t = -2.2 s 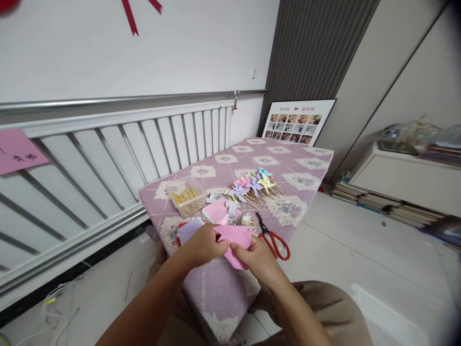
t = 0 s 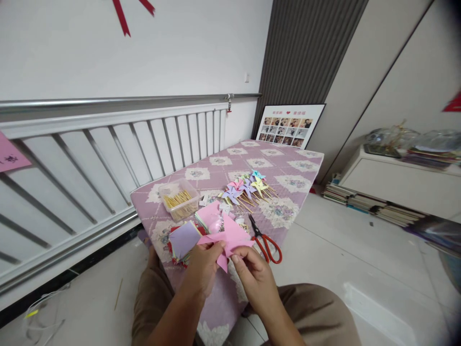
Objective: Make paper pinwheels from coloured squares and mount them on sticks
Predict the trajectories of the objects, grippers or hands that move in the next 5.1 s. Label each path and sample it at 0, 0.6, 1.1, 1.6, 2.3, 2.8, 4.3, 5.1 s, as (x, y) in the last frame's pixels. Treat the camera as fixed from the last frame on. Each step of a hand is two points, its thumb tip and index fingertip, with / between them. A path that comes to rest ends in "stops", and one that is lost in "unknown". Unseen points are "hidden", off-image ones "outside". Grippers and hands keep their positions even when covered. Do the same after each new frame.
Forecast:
pink paper pinwheel: (228, 238) (230, 241) (228, 241) (221, 250) (220, 255) (221, 249) (218, 249) (213, 269)
left hand: (226, 241)/(227, 246) (229, 245)/(229, 247) (225, 244)/(228, 249) (212, 247)/(212, 254) (214, 255)/(215, 259) (218, 251)/(221, 254) (219, 251)/(223, 256) (209, 269)/(210, 270)
right hand: (234, 255)/(232, 261) (236, 250)/(236, 262) (237, 253)/(236, 258) (248, 261)/(236, 253) (230, 258)/(227, 267) (228, 250)/(230, 259) (226, 248)/(232, 216) (293, 213)/(305, 206)

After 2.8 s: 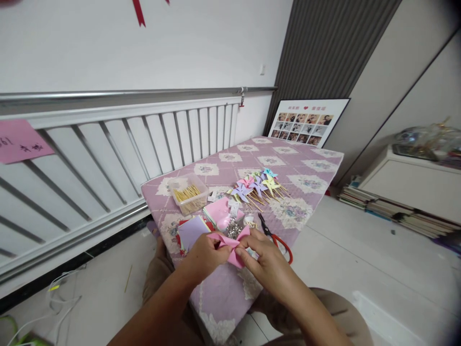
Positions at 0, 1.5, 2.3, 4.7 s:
pink paper pinwheel: (232, 246) (229, 246) (221, 265) (218, 261)
left hand: (228, 248)/(232, 252) (229, 248)/(233, 253) (217, 264)/(217, 266) (216, 262)/(215, 267)
right hand: (240, 248)/(242, 257) (237, 246)/(244, 213) (311, 215)/(324, 208) (225, 223)/(227, 218)

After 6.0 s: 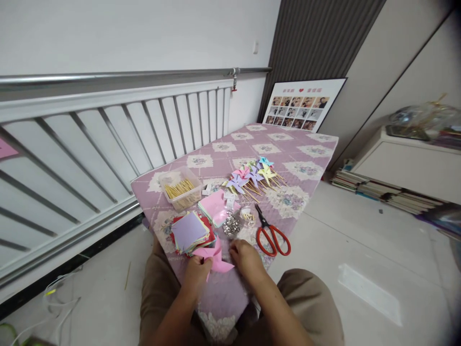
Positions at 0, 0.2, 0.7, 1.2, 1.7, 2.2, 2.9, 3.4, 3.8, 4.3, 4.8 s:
pink paper pinwheel: (213, 259) (213, 259) (213, 259) (213, 258) (219, 252) (224, 250) (226, 253) (226, 253) (226, 257) stops
small metal pin: hidden hidden hidden (243, 256) (234, 257) (228, 258) hidden hidden hidden hidden hidden
left hand: (212, 258)/(210, 266) (211, 259)/(210, 266) (211, 259)/(211, 265) (211, 258)/(212, 262) (218, 254)/(217, 262) (224, 257)/(224, 266) (225, 260)/(227, 272) (225, 260)/(230, 268) stops
right hand: (233, 251)/(230, 251) (242, 249)/(238, 252) (237, 253)/(234, 255) (240, 253)/(243, 258) (235, 256)/(239, 262) (233, 262)/(228, 267) (235, 261)/(233, 269) (235, 261)/(232, 269) (234, 266)/(233, 277) (233, 269)/(233, 281) (231, 264)/(240, 263)

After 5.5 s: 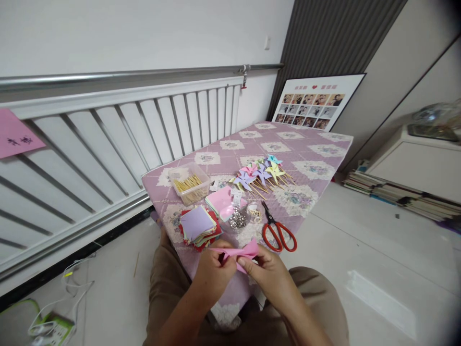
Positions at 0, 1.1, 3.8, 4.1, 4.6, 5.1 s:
pink paper pinwheel: (239, 253) (238, 254) hidden hidden hidden (225, 259)
wooden stick: hidden hidden hidden hidden (181, 160) (220, 211)
right hand: (238, 256)/(237, 256) (240, 256)/(240, 260) (185, 182)/(187, 179) (185, 184)/(188, 182) (182, 167)/(182, 169) (220, 212)/(223, 223)

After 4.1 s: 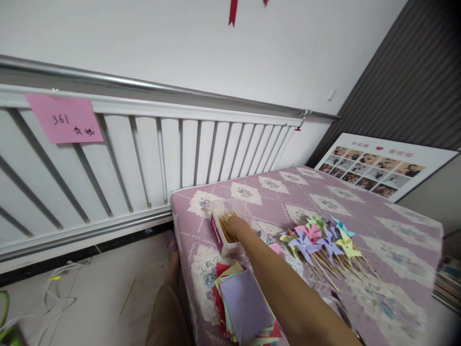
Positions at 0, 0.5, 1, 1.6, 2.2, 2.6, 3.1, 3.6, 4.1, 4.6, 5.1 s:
wooden stick: hidden (240, 204) outside outside outside outside outside outside outside hidden hidden
right hand: (224, 226)/(226, 222) (239, 214)/(238, 216) outside outside outside outside outside unknown

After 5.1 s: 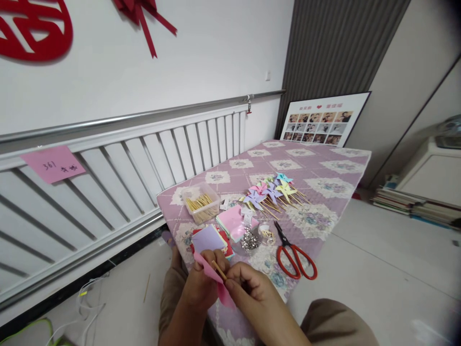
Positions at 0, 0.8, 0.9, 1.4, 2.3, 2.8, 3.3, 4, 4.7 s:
pink paper pinwheel: (214, 275) (214, 274) (215, 274) (212, 274) (208, 268) (218, 276) (211, 259) (203, 255) (218, 266)
wooden stick: (225, 278) (226, 277) (226, 277) (223, 279) (267, 262) (269, 257) (255, 259) (227, 299) (239, 278)
left hand: (213, 269)/(211, 272) (214, 266)/(213, 271) (213, 269)/(213, 270) (212, 264)/(210, 271) (205, 262)/(205, 264) (215, 268)/(214, 271) (206, 253)/(204, 254) (200, 251)/(200, 251) (214, 257)/(215, 262)
right hand: (226, 278)/(235, 292) (228, 279)/(237, 291) (228, 280)/(236, 291) (226, 283)/(233, 296) (273, 243)/(271, 249) (278, 243)/(278, 246) (260, 256)/(262, 259) (227, 295)/(222, 300) (231, 265)/(230, 272)

